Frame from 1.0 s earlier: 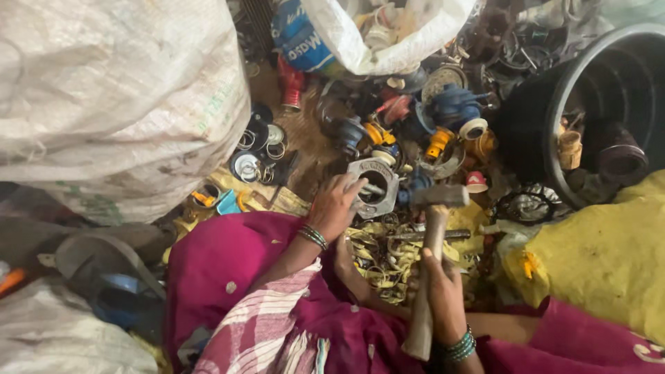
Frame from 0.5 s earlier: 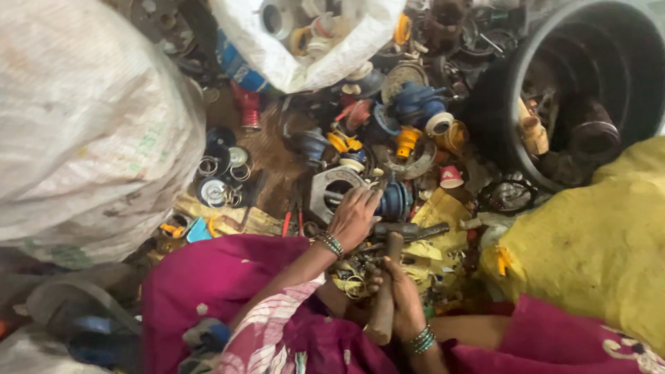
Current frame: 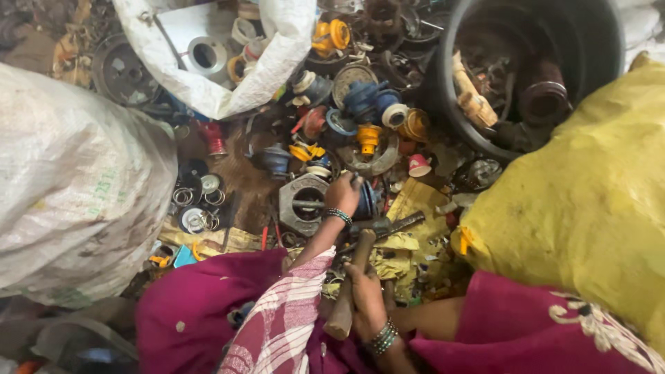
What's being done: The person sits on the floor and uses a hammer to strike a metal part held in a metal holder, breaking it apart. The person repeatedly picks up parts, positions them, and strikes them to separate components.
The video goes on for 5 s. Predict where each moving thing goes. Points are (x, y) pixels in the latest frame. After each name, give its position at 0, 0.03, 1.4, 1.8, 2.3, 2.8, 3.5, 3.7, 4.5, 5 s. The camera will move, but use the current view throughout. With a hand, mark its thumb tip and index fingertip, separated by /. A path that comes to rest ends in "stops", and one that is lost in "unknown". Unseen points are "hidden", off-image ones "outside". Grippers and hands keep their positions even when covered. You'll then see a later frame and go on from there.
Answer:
wooden-handled hammer: (359, 262) (357, 262) (329, 278) (329, 278) (329, 278) (356, 272) (249, 268) (207, 275) (222, 272) (312, 251)
blue plastic valve part: (365, 197) (365, 199) (326, 251) (331, 241) (318, 207) (322, 204) (336, 205) (329, 202) (323, 203) (330, 201)
left hand: (362, 174)/(354, 176) (362, 175)/(354, 176) (355, 244)/(354, 231) (347, 257)/(347, 218) (336, 220)/(325, 198) (331, 217)/(326, 205) (335, 206)/(337, 203) (335, 217)/(333, 209) (328, 215)/(326, 207) (329, 211)/(330, 207)
right hand: (350, 265)/(351, 266) (351, 262)/(359, 259) (364, 263)/(366, 230) (378, 239)/(366, 232) (400, 248)/(401, 243) (399, 259)/(401, 257) (368, 249)/(381, 225) (389, 255)/(403, 224) (428, 248)/(445, 220) (385, 243)/(404, 223)

